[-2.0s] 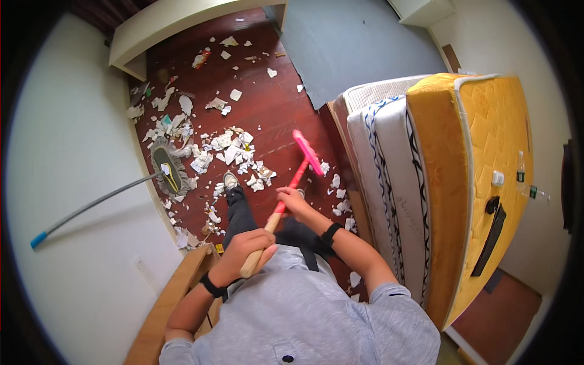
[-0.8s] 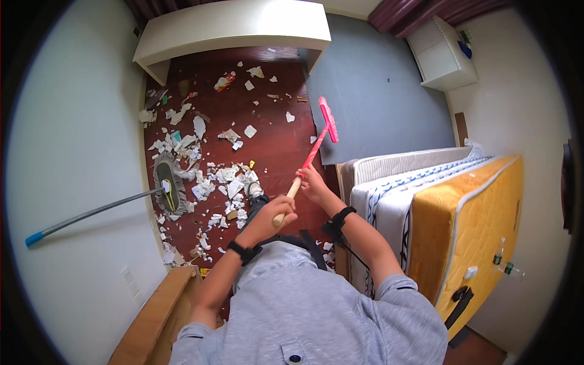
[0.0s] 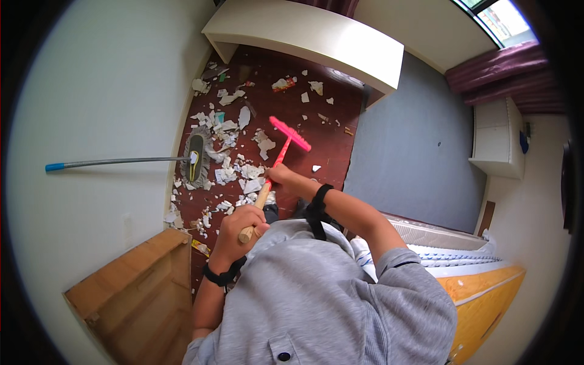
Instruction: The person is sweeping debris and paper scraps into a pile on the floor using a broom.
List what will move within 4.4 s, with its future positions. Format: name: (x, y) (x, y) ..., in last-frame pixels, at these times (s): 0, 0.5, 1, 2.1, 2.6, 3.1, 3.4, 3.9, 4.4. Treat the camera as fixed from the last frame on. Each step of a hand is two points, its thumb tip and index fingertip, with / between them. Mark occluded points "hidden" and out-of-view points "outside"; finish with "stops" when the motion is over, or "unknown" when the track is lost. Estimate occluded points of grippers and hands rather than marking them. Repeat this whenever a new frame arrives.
pink broom with wooden handle: (280, 159) (314, 143) (228, 172) (250, 120) (293, 102) (265, 107) (297, 87) (311, 79) (266, 95)
left hand: (269, 223)/(260, 225) (301, 186)/(293, 188) (226, 232)/(214, 228) (244, 169)/(233, 171) (285, 131)/(281, 132) (290, 140)/(282, 146) (313, 126)/(308, 125) (314, 106)/(311, 108) (257, 108)/(258, 108)
right hand: (264, 174)/(265, 175) (302, 149)/(299, 157) (237, 194)/(242, 196) (256, 143)/(259, 136) (289, 132)/(295, 136) (266, 148)/(276, 149) (295, 112)/(299, 110) (318, 92)/(322, 94) (277, 111)/(277, 112)

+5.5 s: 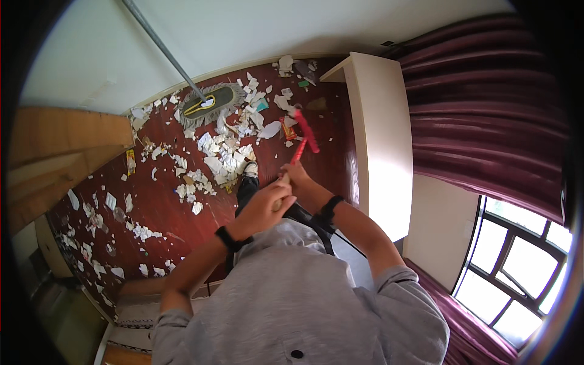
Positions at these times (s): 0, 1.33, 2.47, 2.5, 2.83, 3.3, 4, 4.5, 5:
pink broom with wooden handle: (296, 159) (317, 151) (272, 65) (281, 61) (314, 52) (295, 54) (278, 53) (251, 60) (266, 70)
left hand: (294, 202)/(288, 200) (332, 219)/(327, 215) (253, 101)/(243, 92) (254, 97)/(244, 88) (285, 59)/(283, 63) (286, 68)/(282, 77) (295, 75)/(283, 74) (295, 83)/(277, 80) (309, 94)/(297, 94)
right hand: (279, 167)/(285, 163) (292, 169)/(292, 165) (253, 98)/(252, 107) (257, 95)/(256, 103) (287, 69)/(285, 75) (268, 84)/(273, 96) (266, 88)/(276, 95) (251, 84)/(262, 93) (272, 104)/(284, 106)

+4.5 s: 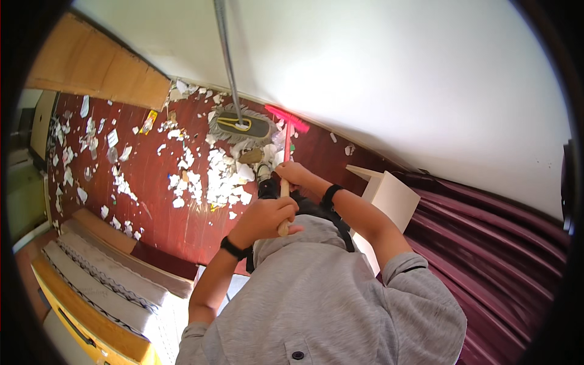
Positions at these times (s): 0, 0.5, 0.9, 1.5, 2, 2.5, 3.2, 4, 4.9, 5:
pink broom with wooden handle: (287, 157) (291, 183) (349, 177) (397, 189) (389, 185) (365, 194) (305, 191) (285, 171) (300, 167) (301, 167)
left hand: (301, 229)/(289, 218) (304, 250)/(295, 247) (341, 237)/(340, 233) (413, 244)/(419, 240) (398, 234)/(404, 227) (379, 251)/(380, 249) (306, 259)/(301, 256) (292, 239)/(284, 234) (312, 229)/(307, 231) (311, 228)/(306, 229)
right hand: (276, 167)/(280, 179) (281, 202)/(289, 210) (329, 185)/(331, 197) (386, 201)/(388, 205) (366, 192)/(371, 198) (336, 202)/(340, 209) (286, 201)/(290, 208) (282, 185)/(285, 192) (283, 173)/(289, 183) (283, 174)/(289, 184)

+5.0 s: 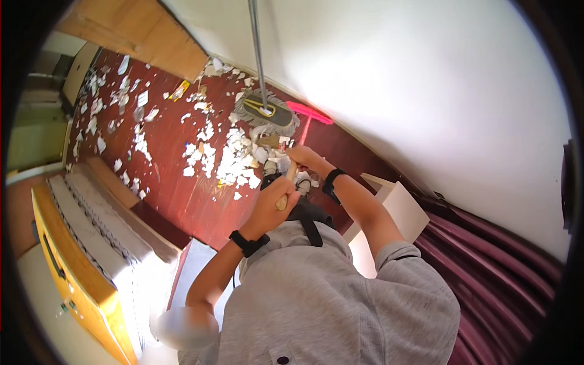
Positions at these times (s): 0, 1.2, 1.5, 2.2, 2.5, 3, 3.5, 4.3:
pink broom with wooden handle: (301, 141) (284, 208) (223, 210) (260, 255) (226, 238) (182, 199) (178, 214) (176, 196)
left hand: (294, 197)/(288, 197) (242, 261)/(238, 252) (195, 269)/(189, 258) (219, 282)/(216, 276) (183, 268)/(178, 266) (129, 236)/(126, 226) (130, 228)/(130, 221) (121, 220)/(122, 213)
right hand: (286, 151)/(290, 163) (277, 209)/(274, 214) (223, 214)/(223, 217) (253, 233)/(251, 234) (215, 217)/(215, 218) (185, 187)/(186, 190) (179, 207)/(187, 209) (180, 191)/(187, 192)

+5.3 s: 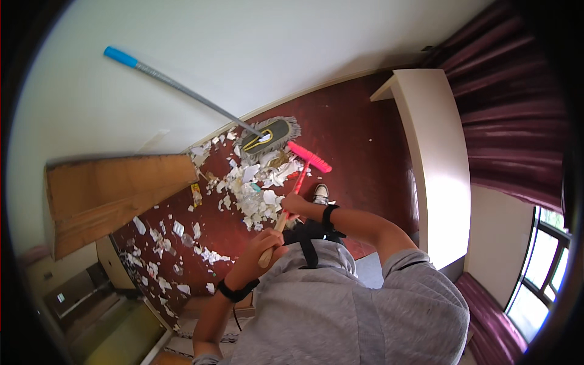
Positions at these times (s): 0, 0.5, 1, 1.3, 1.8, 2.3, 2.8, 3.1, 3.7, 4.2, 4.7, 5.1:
pink broom with wooden handle: (297, 188) (248, 203) (205, 207) (201, 209) (230, 195) (222, 213) (173, 203) (172, 180) (166, 176) (174, 172) (177, 173) (124, 182)
left hand: (285, 250)/(280, 247) (222, 260)/(216, 254) (175, 259)/(173, 254) (174, 261)/(170, 257) (214, 254)/(212, 254) (207, 266)/(204, 267) (171, 259)/(164, 258) (156, 240)/(150, 236) (148, 231)/(144, 225) (151, 226)/(147, 220) (151, 212)/(149, 210) (133, 199)/(130, 199)
right hand: (283, 209)/(287, 209) (252, 211)/(255, 216) (215, 218)/(219, 221) (219, 214)/(223, 217) (245, 209)/(251, 209) (231, 217)/(238, 223) (192, 202)/(201, 207) (198, 183)/(203, 184) (194, 177)/(196, 179) (205, 171)/(208, 172) (202, 175)/(205, 176) (156, 115)/(162, 84)

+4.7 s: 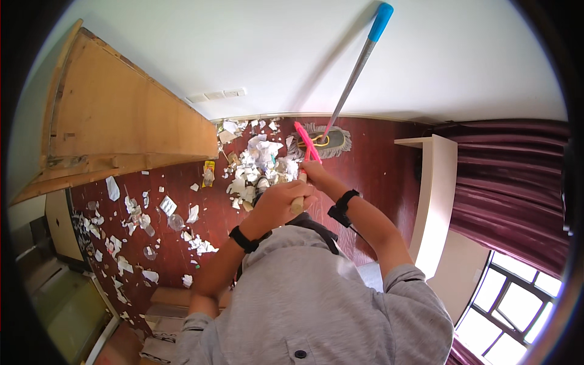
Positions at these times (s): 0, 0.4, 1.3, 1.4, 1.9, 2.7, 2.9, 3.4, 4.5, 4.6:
pink broom with wooden handle: (307, 158) (290, 147) (239, 163) (241, 165) (241, 173) (300, 167) (328, 174) (348, 184) (319, 183) (320, 184)
gray dust mop with blue-tipped pole: (342, 100) (342, 100) (342, 100) (342, 100) (241, 101) (388, 122) (393, 119) (398, 105) (389, 103) (389, 103)
left hand: (314, 202)/(309, 199) (314, 180)/(304, 177) (252, 211)/(247, 212) (253, 220)/(249, 220) (249, 221)/(245, 219) (295, 195)/(291, 191) (321, 204)/(316, 199) (340, 212)/(335, 205) (316, 236)/(314, 228) (314, 235)/(310, 228)
right hand: (299, 166)/(299, 167) (304, 79)/(337, 56) (204, 112)/(207, 96) (206, 110)/(209, 95) (226, 98)/(231, 93) (435, 96)/(428, 101) (416, 91)/(412, 98) (408, 78)/(408, 76) (307, 184)/(307, 183) (310, 185)/(310, 182)

